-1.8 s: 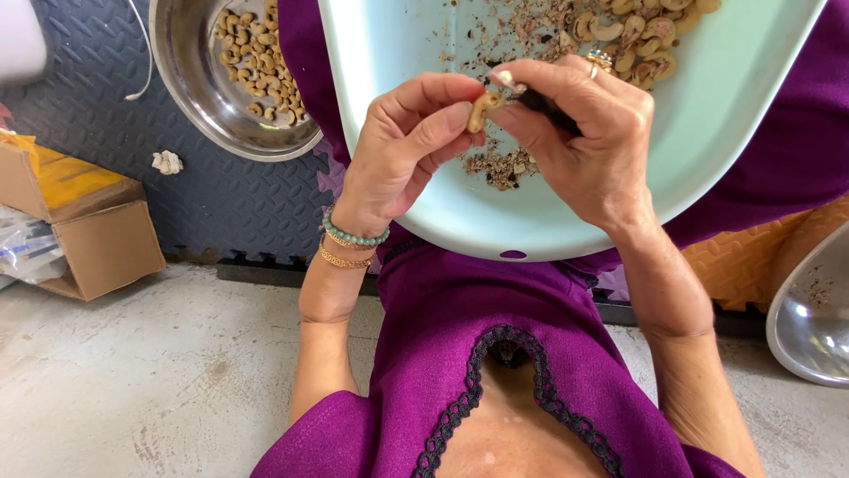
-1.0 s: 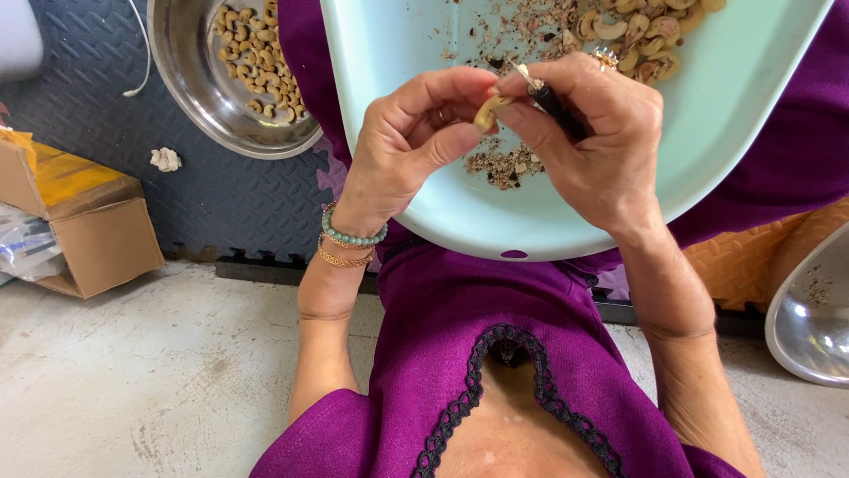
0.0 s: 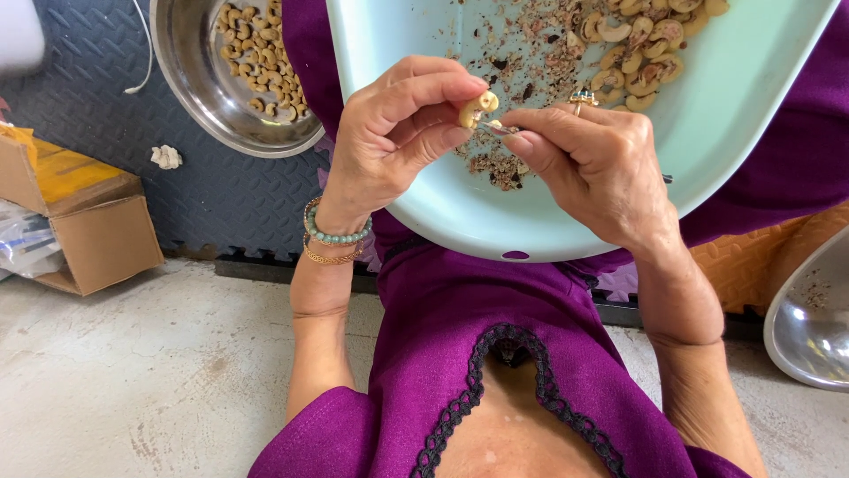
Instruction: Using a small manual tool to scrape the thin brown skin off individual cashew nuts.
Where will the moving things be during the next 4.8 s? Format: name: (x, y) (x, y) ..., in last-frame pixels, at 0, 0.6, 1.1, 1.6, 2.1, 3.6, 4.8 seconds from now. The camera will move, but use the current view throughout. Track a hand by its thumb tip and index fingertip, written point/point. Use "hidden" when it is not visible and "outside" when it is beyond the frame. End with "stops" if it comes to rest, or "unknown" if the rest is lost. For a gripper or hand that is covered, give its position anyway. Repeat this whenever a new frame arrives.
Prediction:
small black-handled scraping knife: (520, 133) (518, 123) (518, 121) (521, 124) (519, 116) (552, 104) (525, 53)
cashew nut: (476, 109) (469, 96) (474, 97) (473, 94) (473, 94) (486, 100) (447, 51)
left hand: (473, 136)/(475, 90) (471, 128)/(469, 77) (474, 129)/(473, 77) (465, 127)/(469, 69) (467, 128)/(468, 73) (483, 126)/(484, 66) (448, 86)/(457, 9)
right hand: (511, 142)/(505, 118) (500, 115)/(504, 97) (500, 111)/(503, 92) (505, 123)/(498, 105) (507, 103)/(511, 82) (511, 98)/(512, 76) (489, 63)/(502, 34)

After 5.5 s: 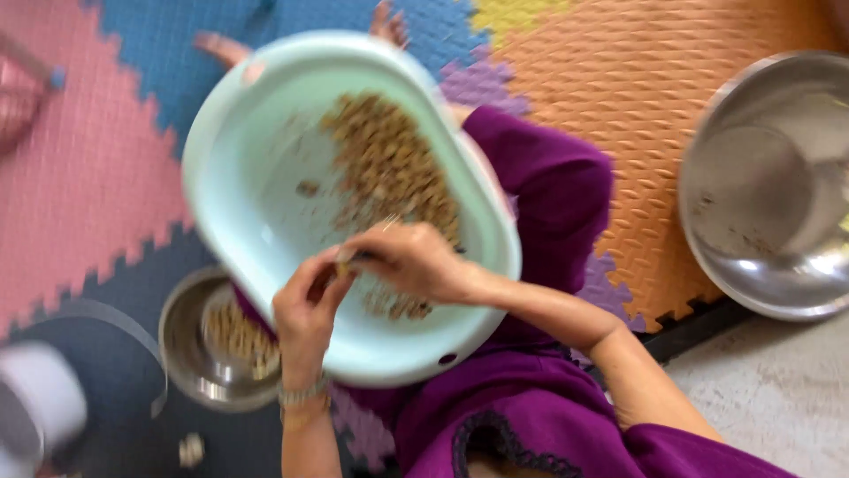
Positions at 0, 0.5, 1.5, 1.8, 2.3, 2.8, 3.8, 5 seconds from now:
small black-handled scraping knife: (371, 255) (348, 234) (432, 195) (470, 172) (468, 172) (469, 167) (410, 215) (409, 246)
cashew nut: (344, 268) (299, 242) (265, 323) hidden hidden hidden hidden hidden
cashew nut: hidden hidden hidden hidden hidden hidden (382, 245) (370, 268)
left hand: (352, 275)/(341, 256) (309, 256)/(293, 226) (277, 329)/(259, 306) (278, 327)/(228, 320) (404, 189)/(404, 184) (422, 183)/(413, 176) (378, 262)/(368, 233) (375, 286)/(355, 269)
right hand: (357, 260)/(342, 245) (343, 239)/(330, 229) (427, 193)/(414, 188) (472, 177)/(462, 173) (468, 179)/(458, 174) (469, 172)/(459, 170) (390, 230)/(386, 218) (393, 262)/(386, 247)

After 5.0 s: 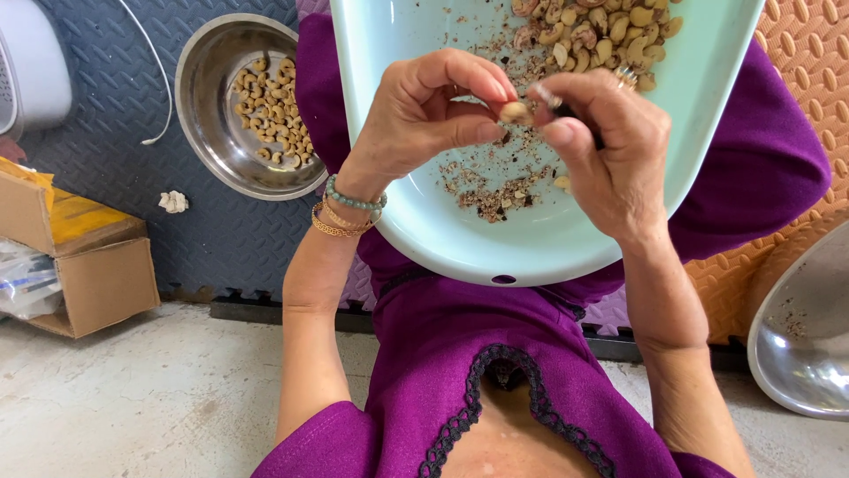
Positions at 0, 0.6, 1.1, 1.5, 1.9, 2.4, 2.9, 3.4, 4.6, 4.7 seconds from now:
small black-handled scraping knife: (568, 112) (588, 97) (576, 109) (538, 122) (547, 130) (525, 114) (503, 120) (499, 122) (496, 133) (495, 134)
cashew nut: (515, 113) (503, 104) (497, 98) (497, 108) (498, 103) (478, 96) (452, 90) (454, 101) (457, 110) (458, 112)
left hand: (499, 140)/(497, 101) (459, 101)/(462, 95) (495, 108)/(500, 92) (487, 134)/(501, 90) (486, 131)/(499, 83) (473, 128)/(481, 65) (452, 125)/(453, 67) (455, 132)/(458, 81) (460, 141)/(457, 89) (462, 143)/(458, 95)
right hand: (530, 120)/(535, 92) (544, 95)/(552, 72) (537, 111)/(544, 86) (521, 129)/(523, 107) (523, 133)/(524, 110) (517, 124)/(506, 105) (498, 128)/(483, 107) (492, 126)/(485, 104) (491, 136)/(480, 115) (490, 138)/(481, 117)

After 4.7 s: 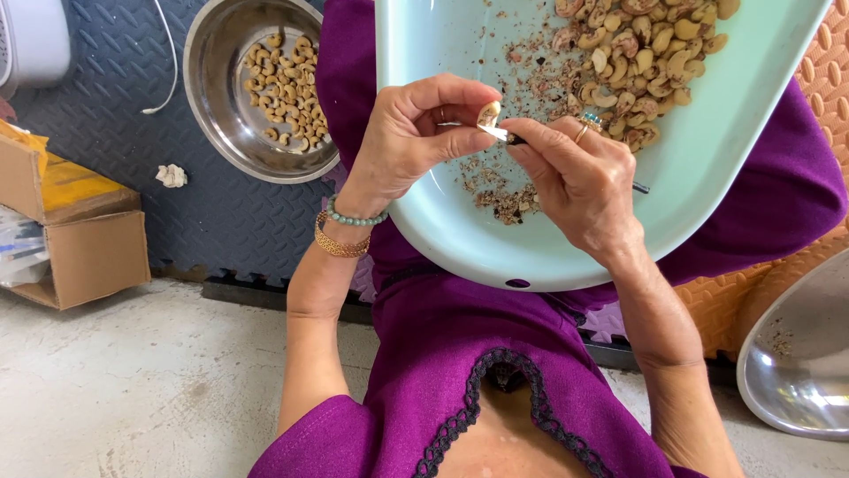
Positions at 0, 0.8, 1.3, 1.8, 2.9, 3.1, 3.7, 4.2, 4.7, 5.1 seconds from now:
small black-handled scraping knife: (520, 141) (519, 142) (517, 138) (519, 152) (517, 150) (518, 148) (523, 144) (520, 138) (554, 129) (569, 127)
cashew nut: (488, 116) (486, 122) (483, 127) (483, 126) (480, 126) (482, 131) (487, 126) (484, 122) (517, 128) (500, 119)
left hand: (488, 148)/(491, 98) (484, 156)/(489, 104) (482, 159)/(481, 115) (487, 155)/(483, 115) (483, 155)/(479, 116) (485, 158)/(481, 120) (491, 155)/(483, 114) (489, 152)/(482, 109) (514, 162)/(518, 109) (499, 149)/(505, 100)
right hand: (513, 145)/(508, 123) (510, 145)/(505, 123) (513, 136)/(513, 117) (516, 154)/(509, 133) (514, 152)/(508, 133) (515, 144)/(513, 127) (517, 147)/(514, 127) (517, 141)/(517, 121) (553, 139)/(544, 115) (575, 140)/(557, 118)

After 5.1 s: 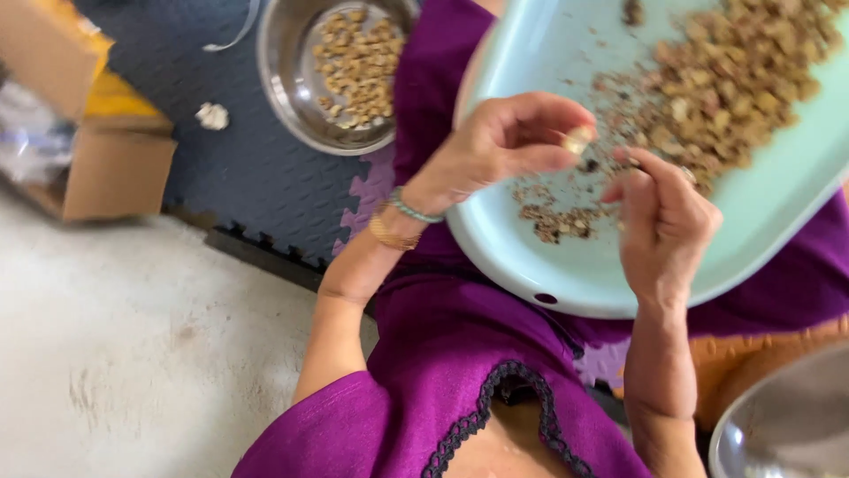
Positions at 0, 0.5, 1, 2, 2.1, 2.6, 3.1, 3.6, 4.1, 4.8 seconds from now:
small black-handled scraping knife: (631, 163) (597, 176) (593, 168) (612, 158) (606, 161) (593, 161) (609, 161) (585, 171) stops
cashew nut: (577, 139) (575, 148) (572, 149) (567, 128) (558, 124) (561, 134) (565, 141) (555, 161) stops
left hand: (567, 167)/(586, 123) (564, 177)/(587, 131) (563, 175)/(582, 132) (552, 149)/(575, 112) (543, 145)/(565, 108) (544, 154)/(563, 119) (554, 164)/(573, 122) (548, 187)/(564, 146) (545, 183)/(562, 135) (547, 178)/(566, 139)
right hand: (634, 177)/(622, 152) (591, 182)/(591, 158) (593, 166)/(598, 150) (613, 169)/(611, 140) (602, 167)/(606, 138) (587, 163)/(594, 141) (602, 162)/(609, 139) (577, 177)/(573, 159) (584, 181)/(578, 168) (584, 177)/(576, 164)

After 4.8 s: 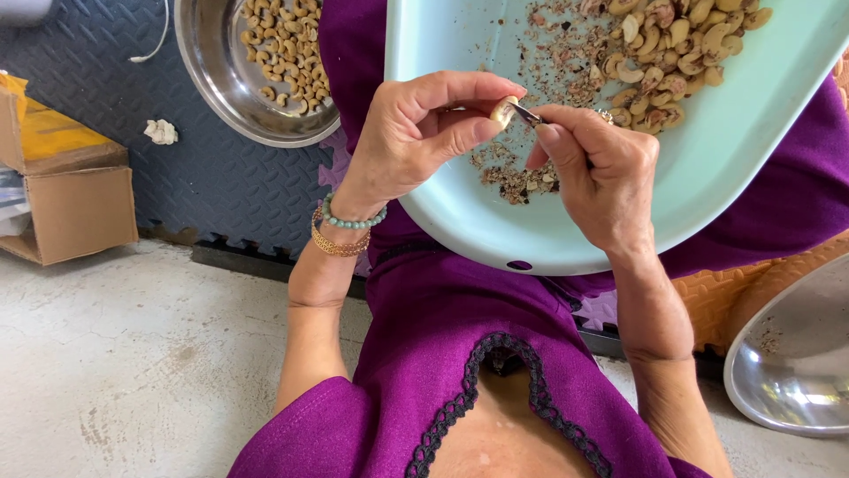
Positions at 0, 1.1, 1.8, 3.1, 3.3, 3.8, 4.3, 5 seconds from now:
small black-handled scraping knife: (544, 123) (541, 130) (536, 132) (536, 124) (559, 116) (535, 130) (532, 133) (553, 116)
cashew nut: (503, 113) (505, 118) (504, 108) (502, 108) (500, 119) (502, 109) (498, 109) (496, 133)
left hand: (496, 137)/(508, 90) (504, 139)/(517, 101) (503, 135)/(509, 87) (499, 141)/(485, 79) (495, 148)/(480, 80) (496, 139)/(474, 78) (492, 140)/(470, 75) (489, 161)/(467, 90)
right hand: (541, 128)/(530, 114) (541, 134)/(529, 125) (528, 137)/(532, 119) (538, 119)/(546, 105) (550, 117)/(562, 103) (529, 126)/(539, 112) (528, 132)/(536, 117) (548, 112)/(562, 98)

